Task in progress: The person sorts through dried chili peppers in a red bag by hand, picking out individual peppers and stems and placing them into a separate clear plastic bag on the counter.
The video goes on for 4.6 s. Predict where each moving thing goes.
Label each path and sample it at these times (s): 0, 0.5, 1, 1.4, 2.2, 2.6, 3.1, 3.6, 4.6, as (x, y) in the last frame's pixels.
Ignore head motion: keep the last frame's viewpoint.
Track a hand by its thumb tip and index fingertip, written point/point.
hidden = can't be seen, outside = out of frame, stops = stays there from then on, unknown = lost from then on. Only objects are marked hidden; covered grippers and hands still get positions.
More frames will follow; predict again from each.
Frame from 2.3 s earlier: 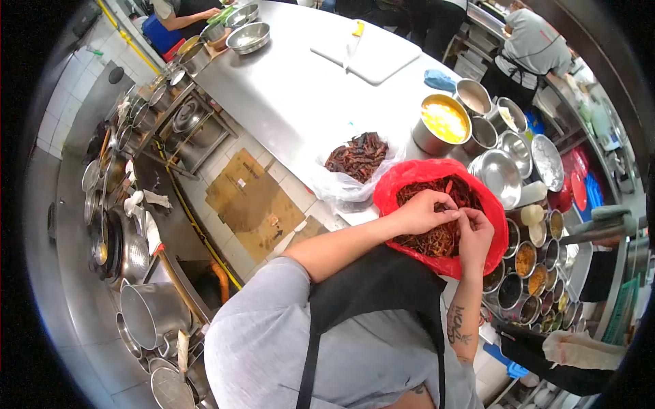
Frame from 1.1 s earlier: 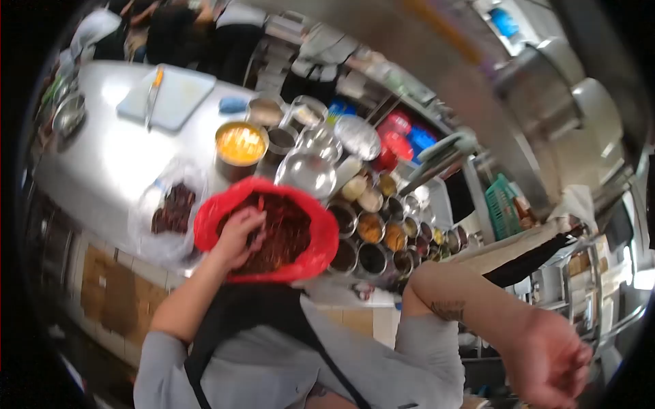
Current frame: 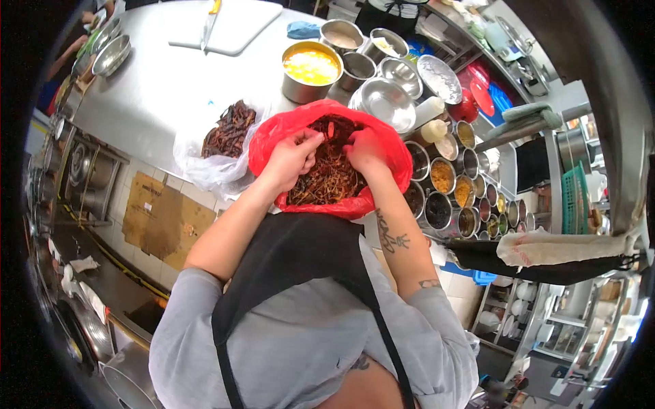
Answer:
handful of dried chili peppers: hidden (315, 152) (309, 164) (303, 177) (261, 187) (310, 180) (291, 161) (310, 150) hidden
left hand: (321, 136)/(318, 140) (337, 153)/(338, 156) (338, 156)/(345, 166) (320, 142)/(320, 161) (275, 160)/(276, 169) (324, 158)/(327, 160) (307, 157)/(304, 149) (330, 148)/(329, 147) (314, 130)/(314, 140)
right hand: (351, 144)/(353, 141) (344, 162)/(342, 158) (402, 184)/(409, 170) unknown

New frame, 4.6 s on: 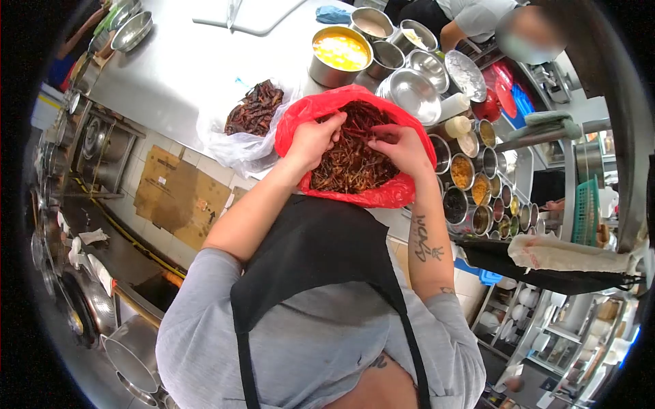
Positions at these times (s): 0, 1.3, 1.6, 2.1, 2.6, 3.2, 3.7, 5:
handful of dried chili peppers: hidden (361, 149) (361, 155) (362, 167) (361, 155) (255, 93) hidden hidden
left hand: (344, 114)/(343, 124) (374, 163)/(368, 156) (372, 172)/(375, 168) (385, 144)/(387, 145) (376, 157)/(376, 162) (259, 84)/(259, 89) (329, 145)/(335, 133) (370, 180)/(376, 175)
right hand: (375, 143)/(374, 131) (388, 148)/(387, 143) (393, 152)/(395, 150) (386, 160)/(385, 153) (372, 166)/(370, 168) (376, 153)/(378, 149) (351, 139)/(351, 135) (394, 183)/(379, 181)

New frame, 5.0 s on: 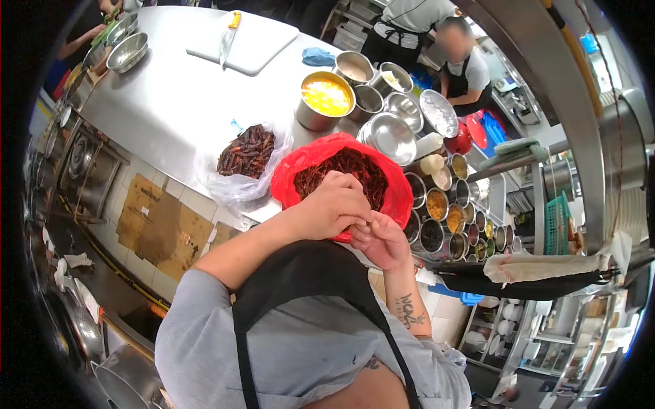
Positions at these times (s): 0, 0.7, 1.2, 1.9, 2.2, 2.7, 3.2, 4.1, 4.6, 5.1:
handful of dried chili peppers: hidden hidden hidden hidden (329, 196) (315, 176) (337, 173) (338, 171) (339, 170) (343, 182)
left hand: (360, 220)/(365, 217) (358, 214)/(353, 213) (358, 203)/(354, 202) (357, 200)/(359, 201) (339, 200)/(336, 196) (330, 182)/(328, 173) (342, 179)/(341, 171) (338, 175)/(342, 168) (349, 173)/(343, 170) (351, 166)/(350, 175)
right hand: (380, 223)/(367, 221) (364, 213)/(366, 213) (571, 365)/(591, 336) (544, 392)/(553, 375) (352, 199)/(350, 187) (364, 198)/(362, 190) (347, 178)/(346, 173) (345, 176)/(347, 170) (353, 179)/(351, 178) (354, 183)/(353, 186)

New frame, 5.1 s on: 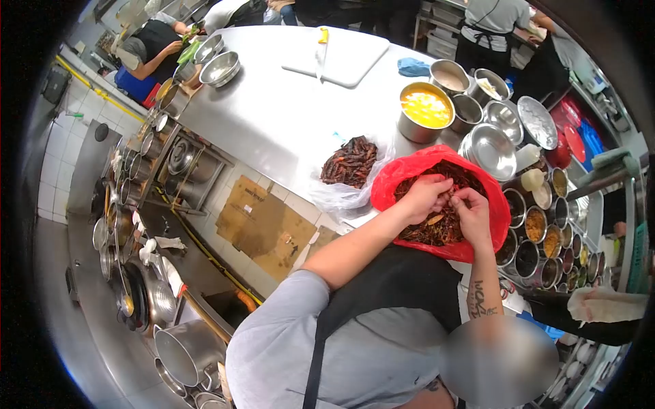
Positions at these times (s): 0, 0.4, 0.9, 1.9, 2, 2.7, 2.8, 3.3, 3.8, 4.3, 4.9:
handful of dried chili peppers: (442, 196) (437, 180) (430, 197) (437, 200) (436, 199) (425, 192) (425, 189) (425, 195) (423, 185) (427, 200) (438, 204)
left hand: (450, 180)/(449, 189) (449, 171)/(450, 178) (434, 181)/(434, 185) (445, 212)/(439, 207) (444, 210)/(438, 205) (441, 194)/(440, 196) (442, 188)/(440, 190) (436, 183)/(437, 186) (438, 184)/(439, 184) (431, 181)/(436, 186) (451, 215)/(444, 210)
right hand: (452, 198)/(452, 201) (462, 184)/(461, 188) (445, 206)/(448, 194) (454, 192)/(452, 188) (449, 193)/(447, 191) (447, 196)/(448, 194) (447, 196)/(447, 196) (451, 199)/(449, 199) (438, 204)/(439, 202) (443, 203)/(444, 202) (456, 184)/(451, 180)

